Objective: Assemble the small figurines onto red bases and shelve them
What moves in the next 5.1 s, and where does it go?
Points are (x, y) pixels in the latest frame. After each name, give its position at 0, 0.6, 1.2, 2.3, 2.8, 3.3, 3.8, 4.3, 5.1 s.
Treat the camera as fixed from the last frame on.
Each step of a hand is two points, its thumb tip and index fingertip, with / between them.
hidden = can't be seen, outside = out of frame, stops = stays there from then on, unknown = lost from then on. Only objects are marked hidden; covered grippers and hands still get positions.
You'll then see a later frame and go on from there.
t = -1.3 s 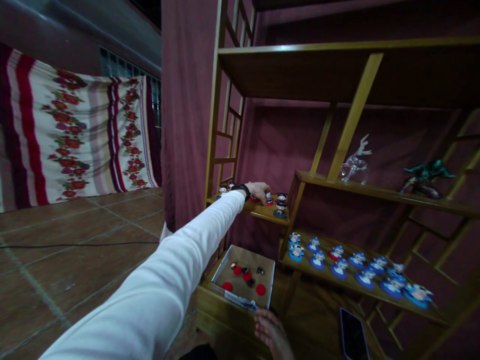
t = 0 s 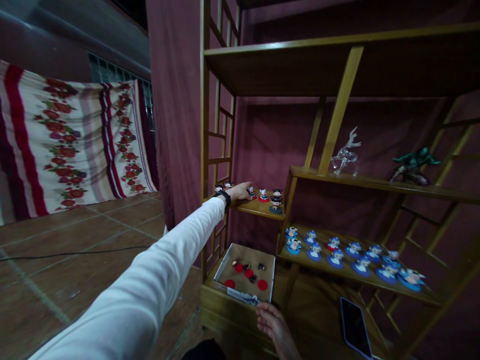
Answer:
round red base: (229, 284) (229, 284) (229, 284) (229, 284) (231, 283) (241, 271) (247, 264) stops
small dark-haired figurine: (253, 278) (253, 278) (253, 278) (253, 276) (255, 278) (252, 258) (255, 258) (251, 259) (250, 260)
left hand: (253, 200)/(253, 185) (253, 200)/(248, 181) (242, 277)/(247, 272) (231, 256)/(234, 254) (232, 278)/(234, 276) (241, 269)/(240, 267) (245, 263)/(244, 261) stops
right hand: (262, 310)/(260, 309) (263, 314)/(261, 310) (259, 313)/(260, 313) (256, 277)/(252, 272) (253, 280)/(254, 274) (255, 255)/(252, 256) (254, 259)/(256, 253) (250, 261)/(251, 253) (249, 263)/(248, 254)

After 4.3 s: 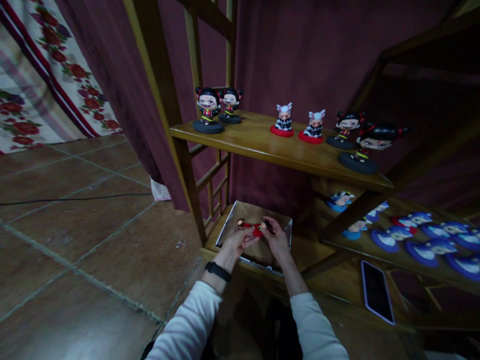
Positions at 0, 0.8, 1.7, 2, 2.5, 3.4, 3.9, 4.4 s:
left hand: (256, 229)/(255, 229) (255, 228)/(254, 229) (254, 228)/(253, 228) (256, 230)/(254, 228) (256, 232)/(254, 230) (261, 234)/(260, 230) (261, 238)/(263, 223) (262, 240)/(265, 226)
right hand: (263, 229)/(264, 218) (262, 232)/(260, 220) (258, 231)/(259, 221) (260, 231)/(259, 228) (259, 233)/(259, 231) (264, 233)/(266, 228) (266, 234)/(269, 227) (267, 236)/(271, 228)

